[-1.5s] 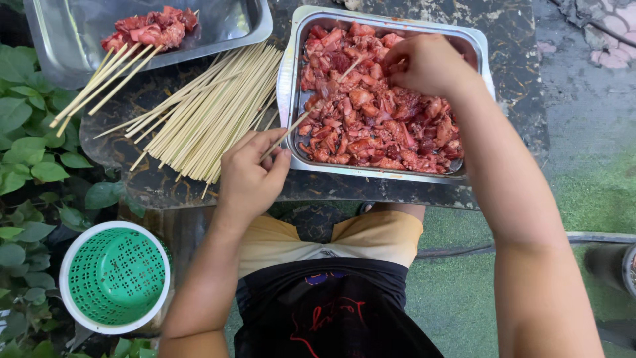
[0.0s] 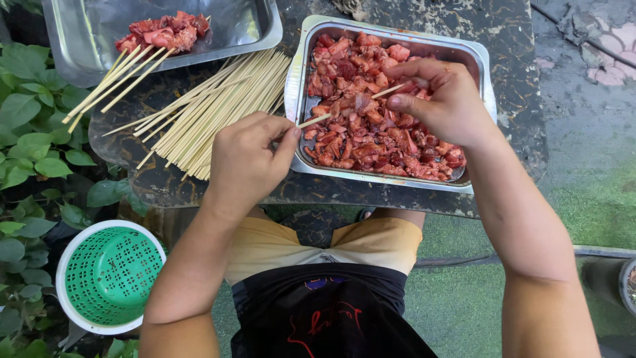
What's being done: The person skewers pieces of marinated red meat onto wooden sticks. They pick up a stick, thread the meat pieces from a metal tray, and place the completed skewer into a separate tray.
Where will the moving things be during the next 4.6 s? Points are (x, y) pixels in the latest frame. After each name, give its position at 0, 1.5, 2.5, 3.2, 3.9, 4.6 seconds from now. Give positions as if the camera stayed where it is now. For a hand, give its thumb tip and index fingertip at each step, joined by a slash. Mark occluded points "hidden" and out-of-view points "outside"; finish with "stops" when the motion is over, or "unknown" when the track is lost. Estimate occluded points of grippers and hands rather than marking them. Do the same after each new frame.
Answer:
wooden skewer with meat: (333, 114) (313, 121) (310, 117) (308, 122) (307, 128) (307, 129)
red meat piece: (405, 82) (401, 99) (388, 104) (386, 110) (385, 120) (380, 121)
left hand: (293, 128)/(293, 133) (277, 125)/(278, 128) (286, 118)/(287, 125) (279, 127)/(274, 131) (275, 129)/(271, 135) (270, 133)/(270, 138)
right hand: (390, 101)/(390, 73) (383, 117)/(395, 97) (377, 115)/(384, 99) (377, 117)/(376, 97) (374, 128)/(383, 117) (371, 130)/(384, 121)

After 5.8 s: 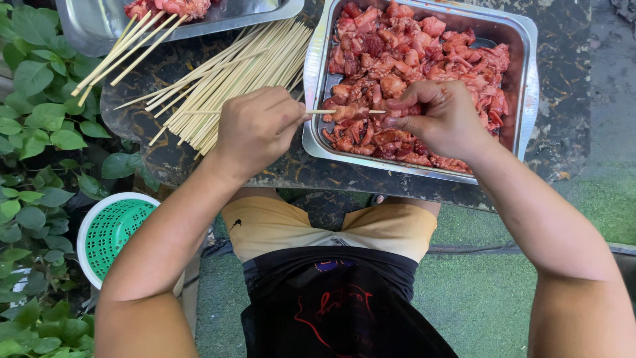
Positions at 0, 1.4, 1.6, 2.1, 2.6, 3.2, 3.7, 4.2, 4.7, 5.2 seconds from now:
wooden skewer with meat: (318, 111) (379, 109) (391, 101) (409, 88) (384, 49) (240, 39) (130, 31) stops
red meat piece: (396, 112) (445, 63) (439, 65) (494, 17) outside hidden hidden outside stops
left hand: (308, 107)/(299, 122) (372, 115)/(364, 130) (374, 111)/(360, 135) (354, 130)/(353, 136) (336, 100)/(338, 113) (211, 71)/(200, 65) (229, 101)/(229, 99) (209, 105)/(212, 111) (205, 128)/(209, 124) (255, 135)/(259, 128)
right hand: (383, 123)/(390, 108) (500, 16)/(453, 64) (484, 17)/(440, 67) (495, 7)/(461, 21) (478, 28)/outside (438, 92)/(427, 72) (433, 83)/(428, 83) (360, 78)/(345, 44) (395, 78)/(383, 68) (430, 79)/(420, 63)

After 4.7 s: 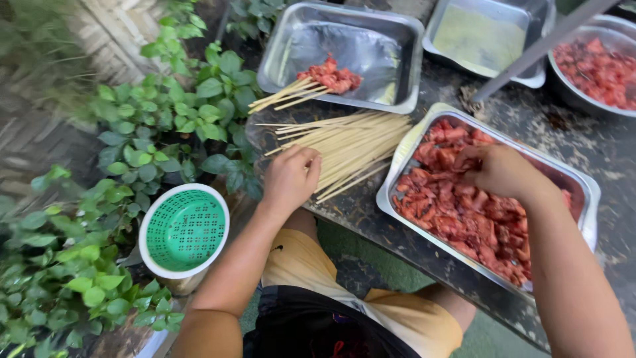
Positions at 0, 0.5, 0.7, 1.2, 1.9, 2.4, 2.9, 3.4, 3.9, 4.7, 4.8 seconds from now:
thin wooden skewer: hidden (395, 163) (392, 166) (435, 159) (439, 174) (442, 177) (430, 180) (457, 187) (473, 208) (497, 205) (503, 199)
dark red meat strip: hidden (496, 181) (487, 175) (538, 172) (519, 197) (519, 199) (511, 201) (542, 189) (556, 205) (517, 206) (499, 204)
left hand: (316, 158)/(318, 157) (347, 177)/(351, 174) (347, 179)/(351, 177) (382, 168)/(383, 164) (389, 167)/(388, 172) (386, 168)/(384, 174) (390, 173)/(387, 176) (413, 188)/(412, 193) (430, 210)/(428, 212) (444, 214)/(437, 225) (447, 211)/(443, 220)
right hand: (467, 182)/(459, 171) (496, 194)/(491, 179) (504, 168)/(493, 164) (557, 161)/(550, 164) (522, 191)/(521, 177) (519, 192)/(519, 180) (497, 202)/(505, 190) (543, 190)/(530, 179) (625, 194)/(566, 197) (561, 182)/(517, 204) (539, 185)/(496, 202)

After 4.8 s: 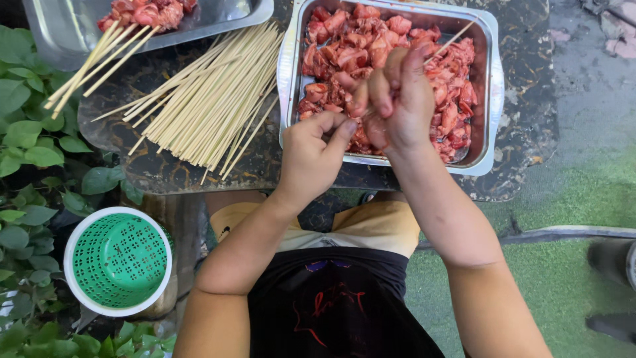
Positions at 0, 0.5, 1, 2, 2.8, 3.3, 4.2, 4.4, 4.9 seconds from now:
thin wooden skewer: (399, 83) (315, 67) (309, 67) (325, 69) (326, 72) (316, 80) (340, 81) (340, 85) (315, 93)
dark red meat strip: (394, 94) (318, 65) (312, 68) (319, 76) (321, 78) (314, 86) (336, 81) (336, 87) (317, 94)
pink meat chunk: hidden hidden hidden hidden hidden (409, 56) (425, 42) (420, 46) (404, 77)
left hand: (351, 123)/(351, 134) (282, 106)/(284, 101) (266, 118)/(266, 111) (271, 119)/(272, 115) (269, 124)/(271, 120) (267, 126)/(269, 124) (272, 123)/(274, 116) (273, 122)/(274, 117) (250, 102)/(250, 100)
right hand: (425, 53)/(392, 92) (392, 97)/(394, 75) (396, 85)/(382, 84) (383, 56)/(382, 31) (394, 74)/(401, 56) (402, 84)/(408, 71) (427, 45)/(424, 33) (419, 55)/(417, 37) (398, 82)/(399, 73)

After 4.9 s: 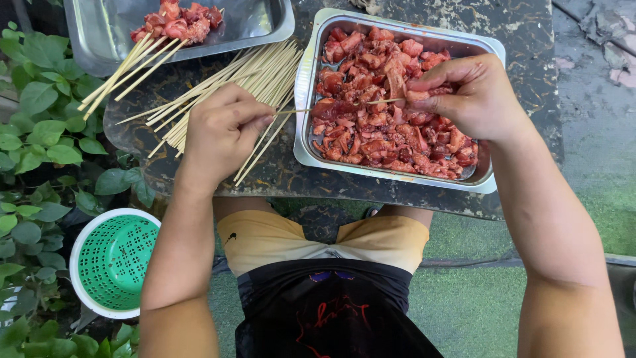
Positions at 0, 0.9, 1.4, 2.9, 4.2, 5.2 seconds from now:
thin wooden skewer: (333, 107) (369, 86) (398, 103) (404, 124) (407, 125) (410, 125)
dark red meat strip: (335, 108) (364, 89) (387, 109) (406, 121) stops
pink meat chunk: (417, 96) (450, 54) (471, 64) (473, 81) (460, 86) (475, 82)
left hand: (271, 113)/(272, 112) (307, 115)/(309, 115) (333, 143)/(335, 143) (356, 154)/(355, 152) (367, 162)/(368, 163) (376, 163)/(374, 162)
right hand: (412, 101)/(413, 92) (478, 42)/(434, 34) (527, 26)/(500, 8) (529, 27)/(484, 67) (502, 36)/(464, 81) (523, 34)/(482, 69)

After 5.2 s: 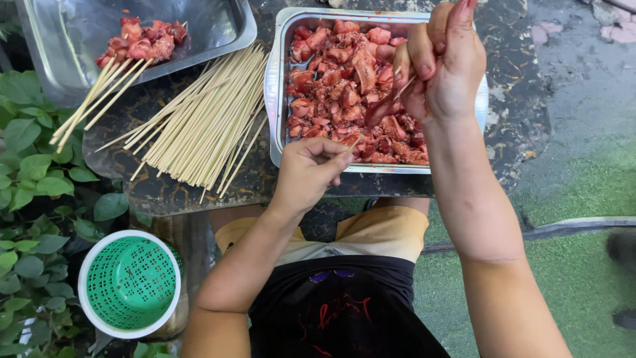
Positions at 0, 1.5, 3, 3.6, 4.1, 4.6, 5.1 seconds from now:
thin wooden skewer: (383, 112) (388, 109) (335, 81) (172, 57) (115, 73) (122, 71) (113, 81)
dark red meat strip: (382, 109) (387, 106) (346, 42) (217, 43) (131, 44) (140, 47) (135, 48)
pink meat chunk: (433, 62) (421, 65) (359, 10) (229, 23) (147, 31) (155, 34) (150, 32)
left hand: (354, 156)/(351, 155) (362, 150)/(365, 151) (337, 112)/(341, 102) (179, 100)/(186, 89) (133, 105)/(132, 93) (130, 105)/(128, 99) (196, 118)/(176, 89)
right hand: (471, 6)/(440, 48) (459, 17)/(421, 68) (338, 5)/(325, 29) (360, 103)/(357, 61) (370, 104)/(359, 60) (380, 94)/(387, 84) (417, 80)/(398, 69)

